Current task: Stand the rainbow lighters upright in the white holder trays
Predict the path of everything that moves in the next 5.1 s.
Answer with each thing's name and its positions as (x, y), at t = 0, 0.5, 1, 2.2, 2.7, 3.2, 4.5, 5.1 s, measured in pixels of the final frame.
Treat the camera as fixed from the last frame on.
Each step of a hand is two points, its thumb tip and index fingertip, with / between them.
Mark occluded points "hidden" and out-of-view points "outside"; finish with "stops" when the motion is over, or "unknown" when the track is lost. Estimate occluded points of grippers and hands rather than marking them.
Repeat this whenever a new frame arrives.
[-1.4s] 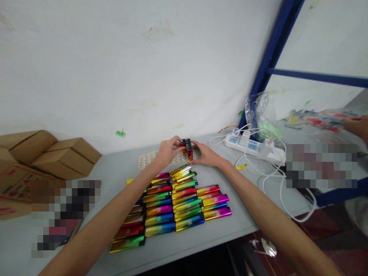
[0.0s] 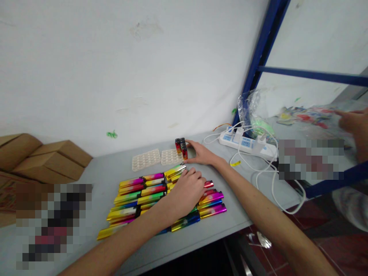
red and gold lighter: (207, 185) (185, 163) (164, 172) (176, 146) stops
magenta and gold lighter: (212, 197) (212, 197) (212, 197) (212, 197) (212, 197) (212, 197) (179, 157) (162, 167)
left hand: (207, 188)/(205, 186) (190, 166)/(188, 161) (167, 159)/(169, 178) (181, 145)/(176, 144) (183, 147)/(176, 147) (182, 150)/(175, 146) (183, 159)/(182, 157) (164, 156)/(165, 171)

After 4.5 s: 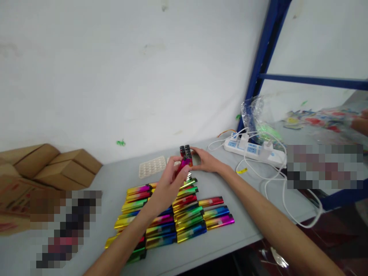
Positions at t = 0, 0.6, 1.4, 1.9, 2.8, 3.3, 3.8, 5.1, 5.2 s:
magenta and gold lighter: (183, 165) (168, 174) (171, 164) (180, 158) (183, 156) stops
red and gold lighter: (212, 202) (212, 202) (212, 202) (212, 202) (212, 202) (214, 195) (187, 169) (174, 177) (174, 174)
left hand: (188, 167)/(187, 165) (169, 163)/(170, 179) (171, 157)/(179, 159) (185, 157)/(183, 154) (208, 194)/(207, 190) (216, 198)/(215, 196) (193, 168)/(194, 169) (176, 163)/(178, 184) (174, 161)/(182, 176)

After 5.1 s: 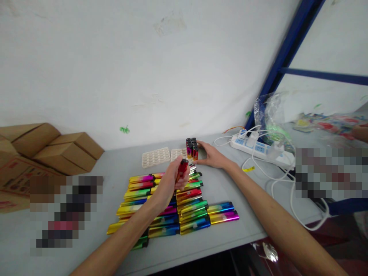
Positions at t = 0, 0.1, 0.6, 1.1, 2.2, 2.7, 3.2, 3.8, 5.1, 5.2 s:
red and gold lighter: (182, 169) (182, 166) (183, 148) (189, 151) stops
blue and gold lighter: (220, 208) (220, 208) (220, 208) (220, 208) (220, 208) (222, 189) (185, 169) (180, 169) (180, 143) (183, 145)
left hand: (185, 155)/(185, 177) (184, 152)/(190, 169) (191, 149)/(185, 145) (196, 154)/(189, 153) (225, 208)/(221, 201) (229, 193)/(227, 185) (188, 156)/(193, 175) (183, 159)/(182, 179) (187, 144)/(183, 142) (187, 147)/(184, 144)

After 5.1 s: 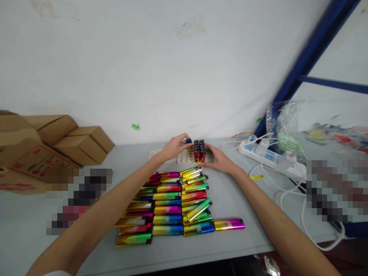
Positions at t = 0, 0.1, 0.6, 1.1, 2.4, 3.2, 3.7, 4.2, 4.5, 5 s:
magenta and gold lighter: (229, 225) (229, 225) (229, 225) (237, 206) (187, 161) (189, 148) stops
silver and gold lighter: (190, 170) (190, 170) (190, 170) (190, 170) (190, 170) (190, 170) (190, 170) (190, 170) (195, 169) (178, 159)
left hand: (195, 145)/(191, 143) (196, 149)/(192, 145) (205, 166)/(206, 159) (249, 216)/(244, 209) (188, 149)/(197, 163) (193, 147)/(189, 143) (192, 151)/(191, 142) (199, 177)/(199, 170) (196, 171)/(197, 170) (185, 160)/(187, 161)

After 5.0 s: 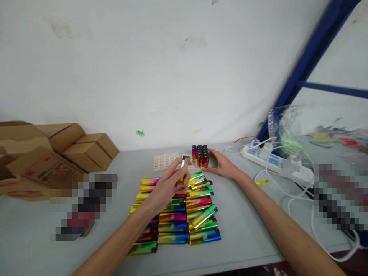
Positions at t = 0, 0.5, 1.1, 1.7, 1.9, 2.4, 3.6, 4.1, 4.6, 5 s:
silver and gold lighter: (183, 164) (178, 175) (178, 175) (191, 153) (196, 152) stops
green and gold lighter: (197, 176) (197, 176) (197, 176) (197, 176) (197, 176) (197, 176) (198, 171) (187, 168) (183, 173) (183, 167)
left hand: (190, 165)/(192, 166) (182, 162)/(184, 184) (182, 162)/(186, 180) (198, 153)/(193, 151) (199, 154)/(195, 151) (200, 159)/(191, 150) (201, 173)/(201, 169) (190, 157)/(189, 174) (188, 166)/(184, 181) (186, 155)/(192, 169)

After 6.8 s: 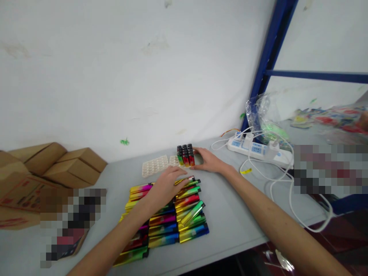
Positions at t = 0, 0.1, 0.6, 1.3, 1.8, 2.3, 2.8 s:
silver and gold lighter: (187, 180) (187, 180) (178, 164) (158, 178) (160, 177) (173, 163) (178, 159)
left hand: (190, 181)/(189, 177) (190, 180)/(193, 179) (183, 166)/(180, 164) (166, 173)/(157, 187) (169, 172)/(159, 186) (176, 160)/(175, 160) (182, 161)/(179, 156)

